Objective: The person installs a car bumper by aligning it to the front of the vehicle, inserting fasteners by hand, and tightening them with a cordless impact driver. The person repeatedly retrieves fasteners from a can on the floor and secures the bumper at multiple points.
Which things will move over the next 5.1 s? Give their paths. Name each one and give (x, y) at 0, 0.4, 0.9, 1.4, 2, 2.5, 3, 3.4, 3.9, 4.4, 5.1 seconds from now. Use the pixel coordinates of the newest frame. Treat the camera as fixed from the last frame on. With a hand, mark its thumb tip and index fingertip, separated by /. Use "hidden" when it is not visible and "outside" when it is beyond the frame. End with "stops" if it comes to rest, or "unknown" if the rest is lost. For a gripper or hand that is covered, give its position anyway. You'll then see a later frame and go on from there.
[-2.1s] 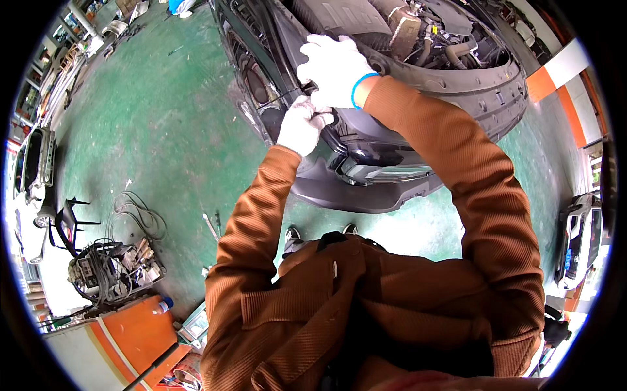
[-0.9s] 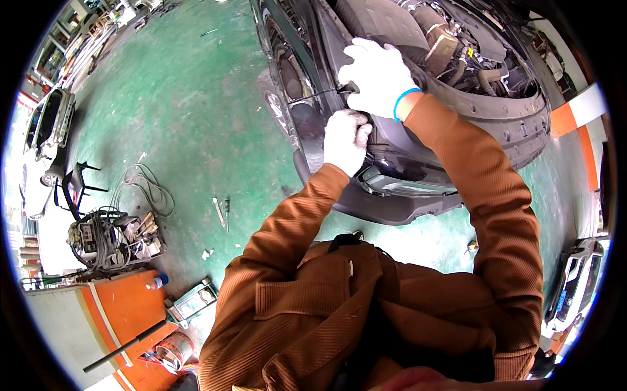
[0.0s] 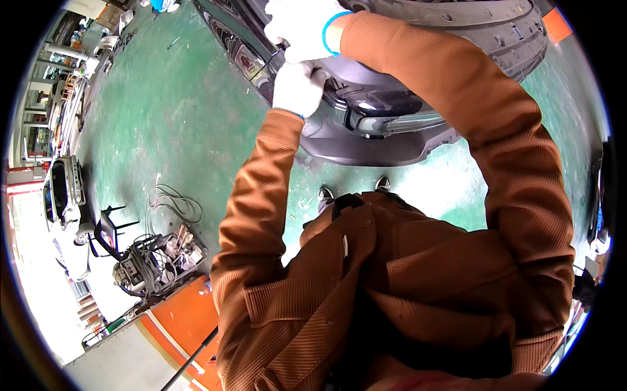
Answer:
left hand: (322, 74)/(316, 67) (326, 79)/(318, 76) (323, 76)/(320, 69) (330, 87)/(328, 79) (338, 69)/(335, 62) (340, 71)/(339, 66) (326, 94)/(320, 78) (305, 169)/(305, 165) (281, 168)/(282, 165) (315, 21)/(312, 10) (307, 24)/(297, 2)
right hand: (297, 49)/(292, 36) (295, 50)/(285, 38) (293, 49)/(283, 38) (302, 55)/(290, 44) (307, 53)/(295, 41) (300, 55)/(288, 44) (303, 63)/(292, 53) (306, 69)/(294, 53) (329, 57)/(326, 25) (333, 92)/(331, 73) (363, 55)/(360, 69)

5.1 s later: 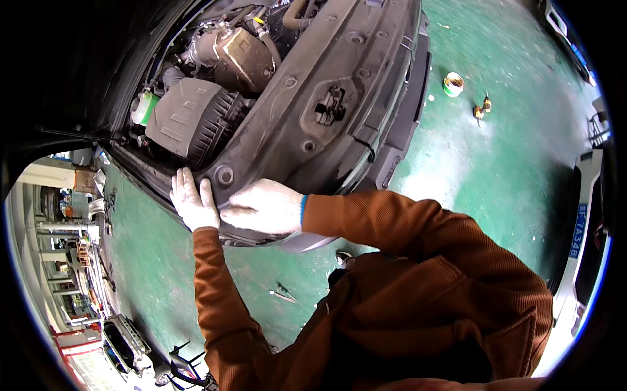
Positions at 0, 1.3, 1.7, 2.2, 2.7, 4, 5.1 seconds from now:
left hand: (204, 180)/(186, 167) (252, 224)/(224, 227) (277, 254)/(273, 257) (397, 219)/(392, 226) (417, 166)/(410, 170) (461, 105)/(461, 113) (453, 86)/(455, 91)
right hand: (231, 214)/(244, 214) (236, 182)/(254, 193) (468, 163)/(470, 167) (504, 203)/(506, 204) (512, 139)/(510, 142) (455, 92)/(454, 92) (459, 87)/(458, 90)

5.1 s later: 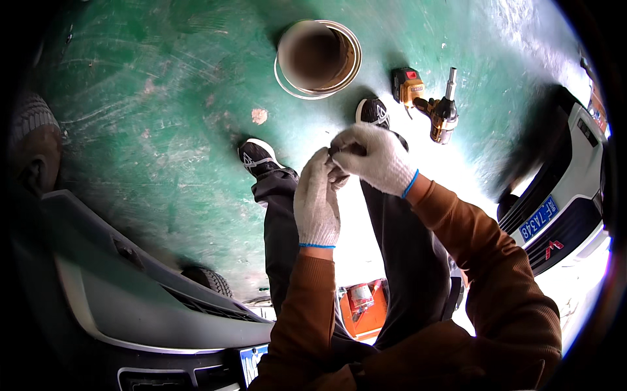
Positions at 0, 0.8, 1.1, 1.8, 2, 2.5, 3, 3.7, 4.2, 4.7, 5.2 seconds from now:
left hand: (315, 164)/(326, 153) (317, 171)/(315, 163) (293, 176)/(298, 161) (306, 177)/(306, 161) (301, 174)/(300, 158) (358, 300)/(376, 276) (368, 252)/(369, 246) outside/(364, 390) outside/(336, 385) outside/(315, 390) (285, 386)/(285, 384)
right hand: (340, 154)/(339, 143) (316, 67)/(317, 65) (313, 58)/(314, 58) (310, 62)/(310, 63) (307, 61)/(310, 60) (427, 289)/(421, 264) (375, 260)/(375, 244) outside outside outside outside

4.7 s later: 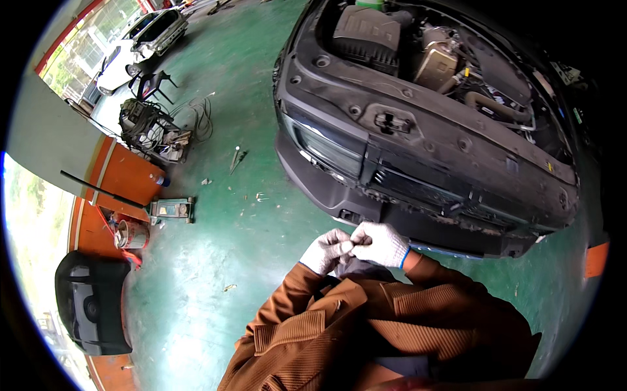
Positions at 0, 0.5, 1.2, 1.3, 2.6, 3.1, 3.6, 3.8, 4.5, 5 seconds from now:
small black push clip: (351, 241) (304, 79) (305, 90) (305, 91) (297, 82) stops
small black push clip: hidden hidden hidden hidden hidden hidden (319, 145) (325, 128) (363, 120) (364, 124)
left hand: (347, 242)/(348, 241) (268, 136)/(272, 141) (268, 114)/(269, 118) (269, 116)/(270, 120) (253, 104)/(272, 99) (296, 143)/(303, 144) (313, 146)/(318, 146) (318, 131)/(328, 124) (309, 111)/(314, 101) (307, 112)/(313, 104)
right hand: (354, 250)/(356, 241) (307, 84)/(310, 79) (305, 89)/(309, 88) (305, 89)/(309, 88) (254, 104)/(255, 97) (297, 145)/(302, 140) (313, 148)/(324, 143) (326, 130)/(335, 126) (366, 120)/(369, 118) (365, 125)/(371, 124)

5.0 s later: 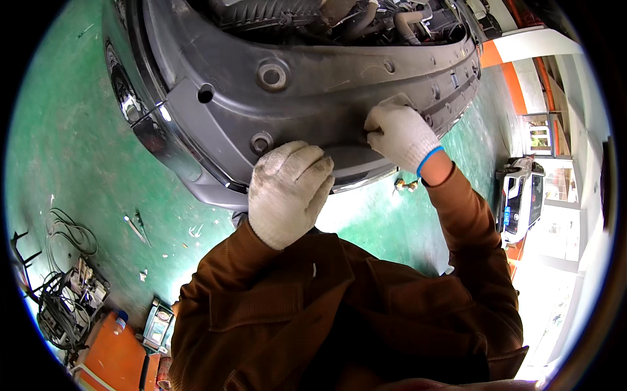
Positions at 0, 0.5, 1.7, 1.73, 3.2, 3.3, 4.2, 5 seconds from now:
left hand: (329, 180)/(329, 162) (328, 175)/(328, 160) (320, 191)/(323, 168) (322, 190)/(324, 164) (426, 138)/(428, 112) (428, 138)/(429, 115) (393, 208)/(384, 208) (425, 177)/(417, 176)
right hand: (374, 134)/(375, 127) (379, 127)/(384, 120) (372, 132)/(382, 124) (371, 130)/(381, 122) (357, 278)/(353, 277) (377, 287)/(375, 286) (422, 257)/(422, 257) (420, 256)/(419, 255)

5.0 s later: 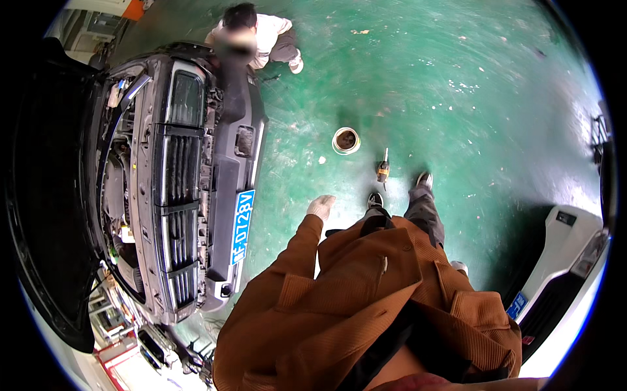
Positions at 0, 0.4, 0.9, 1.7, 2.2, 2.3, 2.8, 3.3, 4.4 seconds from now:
yellow and black cordless impact driver: (383, 170) (383, 170) (383, 170) (383, 170) (384, 172) (384, 172) (383, 173) (384, 174) (315, 119)
small metal bolt: hidden hidden hidden hidden hidden hidden hidden (341, 141) (275, 93)
left hand: (331, 198)/(331, 197) (334, 238)/(332, 242) (320, 223)/(319, 226) (346, 151)/(347, 152) (351, 155)/(348, 155) (352, 154)/(350, 154) (348, 145)/(346, 147) (341, 141)/(342, 144) (278, 94)/(285, 90)
right hand: (450, 261)/(448, 260) (459, 167)/(457, 168) (442, 187)/(443, 188) (385, 191)/(393, 191) (382, 185)/(393, 187) (382, 185)/(393, 187) (381, 185)/(391, 187) (379, 187)/(388, 186) (312, 120)/(308, 108)

